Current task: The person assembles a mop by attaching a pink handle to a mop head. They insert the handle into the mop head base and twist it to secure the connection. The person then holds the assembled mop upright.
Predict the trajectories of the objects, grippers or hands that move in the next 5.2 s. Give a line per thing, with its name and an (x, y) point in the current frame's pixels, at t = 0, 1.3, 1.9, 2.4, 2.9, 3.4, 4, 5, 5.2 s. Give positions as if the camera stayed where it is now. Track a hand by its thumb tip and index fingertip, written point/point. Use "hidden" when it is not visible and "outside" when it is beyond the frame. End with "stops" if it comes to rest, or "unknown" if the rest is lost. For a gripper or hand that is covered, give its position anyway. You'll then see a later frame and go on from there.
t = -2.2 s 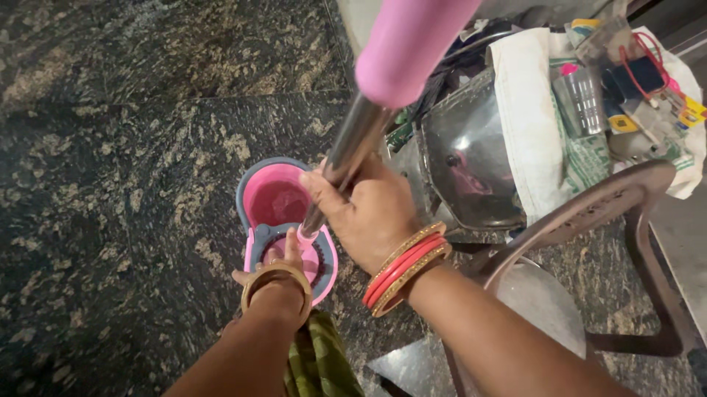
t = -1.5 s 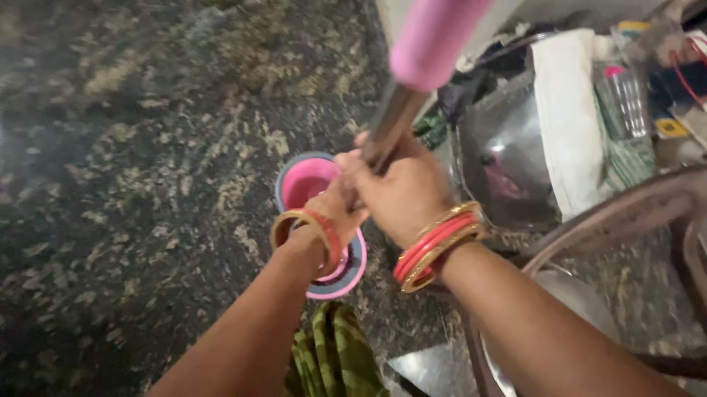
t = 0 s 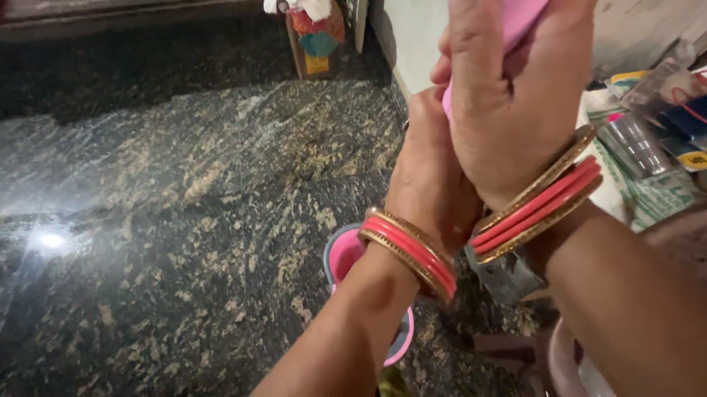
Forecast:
pink spin mop: (514, 28) (404, 218) (377, 193) (400, 126) (436, 0) (426, 52) (407, 190) (395, 222) (385, 189)
left hand: (494, 133)/(458, 97) (391, 263)/(385, 252) (346, 216)/(385, 216) (339, 168)/(402, 153) (444, 121)/(406, 70) (356, 106)/(431, 98) (363, 207)/(400, 197) (383, 258)/(389, 246) (357, 214)/(391, 212)
right hand: (474, 22)/(493, 8) (376, 257)/(401, 225) (342, 225)/(383, 181) (345, 155)/(395, 116) (362, 21)/outside (367, 74)/(408, 30) (372, 210)/(393, 196) (372, 253)/(395, 236) (361, 225)/(385, 212)

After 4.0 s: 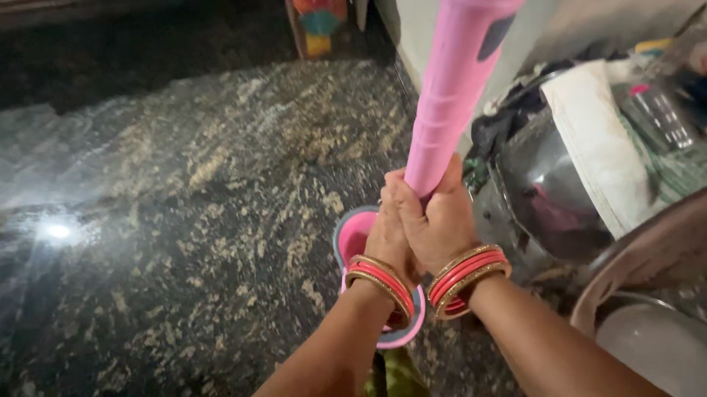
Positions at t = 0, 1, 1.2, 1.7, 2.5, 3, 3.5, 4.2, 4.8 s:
pink spin mop: (431, 160) (415, 195) (407, 160) (432, 63) (445, 81) (432, 193) (419, 245) (420, 199) (482, 108)
left hand: (385, 179)/(421, 169) (403, 232)/(408, 221) (377, 187)/(412, 185) (392, 88)/(441, 101) (386, 108)/(456, 111) (396, 201)/(426, 192) (410, 277)/(404, 254) (409, 246)/(406, 217) (467, 162)/(464, 127)
right hand: (395, 182)/(416, 167) (395, 227)/(416, 210) (387, 196)/(410, 182) (402, 93)/(428, 75) (384, 96)/(429, 86) (389, 214)/(402, 203) (382, 267)/(395, 260) (386, 232)/(401, 224) (438, 126)/(455, 113)

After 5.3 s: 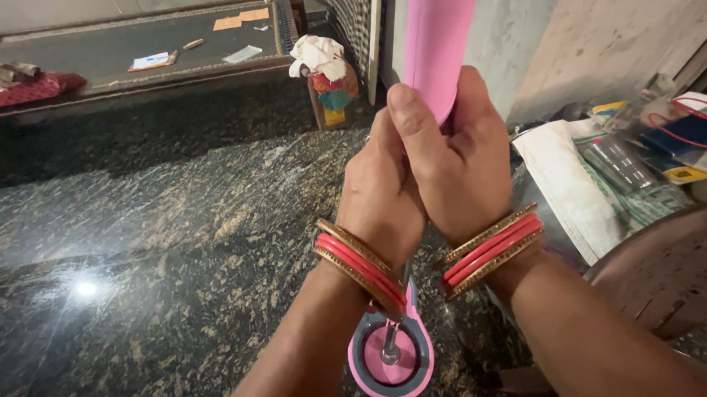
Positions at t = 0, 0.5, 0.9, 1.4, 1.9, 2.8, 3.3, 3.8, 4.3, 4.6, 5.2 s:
pink spin mop: (433, 94) (425, 155) (411, 235) (399, 282) (392, 252) (374, 197) (364, 204) (327, 157) (260, 155) (163, 172) (177, 238)
left hand: (416, 143)/(417, 127) (420, 182)/(416, 164) (408, 258)/(403, 235) (396, 318)/(389, 288) (396, 299)/(385, 277) (395, 220)/(386, 222) (394, 210)/(383, 222) (365, 150)/(363, 177) (275, 151)/(285, 171) (155, 159)/(187, 190) (163, 255)/(145, 251)
right hand: (402, 97)/(414, 99) (405, 169)/(417, 163) (389, 252)/(401, 232) (380, 307)/(384, 291) (378, 278)/(386, 259) (419, 214)/(415, 208) (417, 291)/(415, 314) (389, 296)/(367, 312) (331, 288)/(322, 304) (281, 284)/(281, 298) (168, 320)/(191, 314)

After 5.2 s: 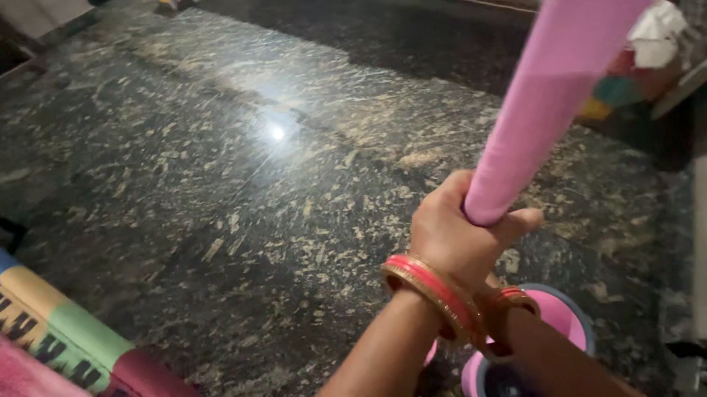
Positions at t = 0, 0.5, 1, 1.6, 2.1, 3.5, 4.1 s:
pink spin mop: (497, 187) (390, 147) (352, 167) (179, 232) (134, 348) (194, 341) (281, 253)
left hand: (529, 215)/(490, 190) (419, 132)/(382, 140) (370, 143)/(360, 151) (183, 205)/(165, 209) (48, 312)/(46, 326) (195, 317)/(199, 293) (307, 255)/(313, 263)
right hand: (419, 246)/(427, 249) (382, 247)/(395, 245) (372, 264)/(374, 240) (303, 324)/(281, 281) (252, 341)/(229, 290) (205, 336)/(178, 329) (270, 244)/(274, 246)

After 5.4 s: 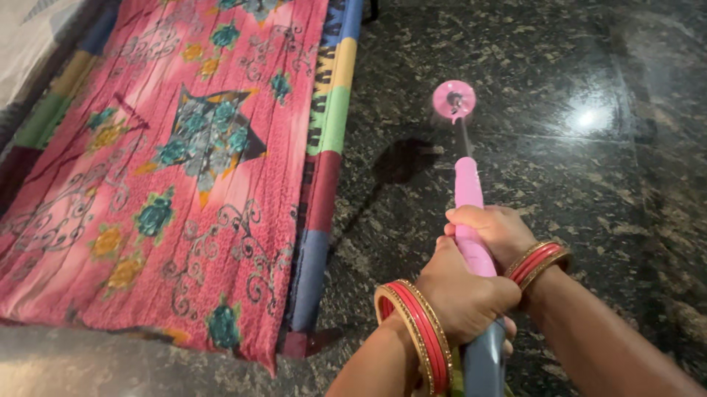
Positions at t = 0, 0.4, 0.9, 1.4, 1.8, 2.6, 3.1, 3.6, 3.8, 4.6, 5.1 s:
pink spin mop: (470, 198) (405, 216) (414, 190) (410, 149) (437, 80) (392, 52) (394, 43) outside outside outside outside
left hand: (515, 288)/(486, 270) (432, 249)/(431, 257) (428, 203)/(441, 218) (414, 160)/(422, 180) (439, 92)/(445, 107) (409, 76)/(415, 87) (452, 70)/(425, 92) outside/(458, 12) outside outside outside
right hand: (452, 210)/(450, 224) (418, 230)/(407, 236) (428, 210)/(417, 210) (434, 185)/(433, 184) (501, 110)/(499, 114) (427, 80)/(391, 67) (417, 66)/(408, 75) outside/(425, 9) (452, 7)/(435, 4) outside outside

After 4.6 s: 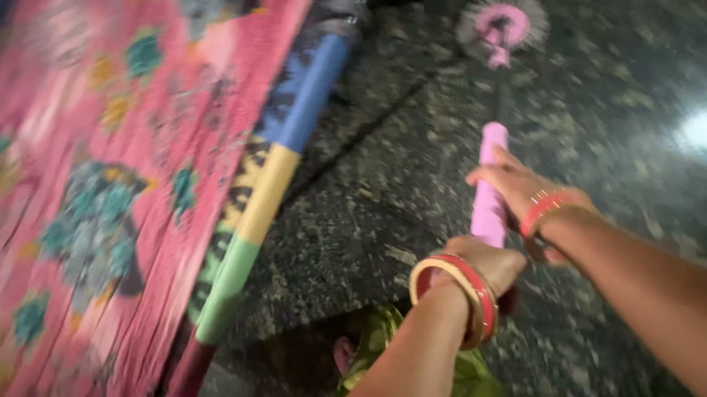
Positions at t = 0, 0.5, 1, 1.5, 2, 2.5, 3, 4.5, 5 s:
pink spin mop: (493, 154) (411, 158) (431, 163) (581, 160) (558, 190) (554, 138) (698, 159) outside outside
left hand: (515, 265)/(506, 275) (464, 262)/(458, 270) (471, 301)/(445, 290) (539, 286)/(520, 291) (447, 272)/(429, 267) (534, 286)/(489, 242) (623, 263)/(586, 239) (678, 255)/(669, 257) (619, 275)/(618, 273)
right hand: (482, 189)/(462, 179) (404, 189)/(402, 158) (449, 227)/(424, 214) (530, 219)/(531, 193) (482, 208)/(485, 202) (519, 201)/(513, 183) (613, 207)/(621, 181) (662, 224)/(661, 192) (645, 242)/(649, 226)

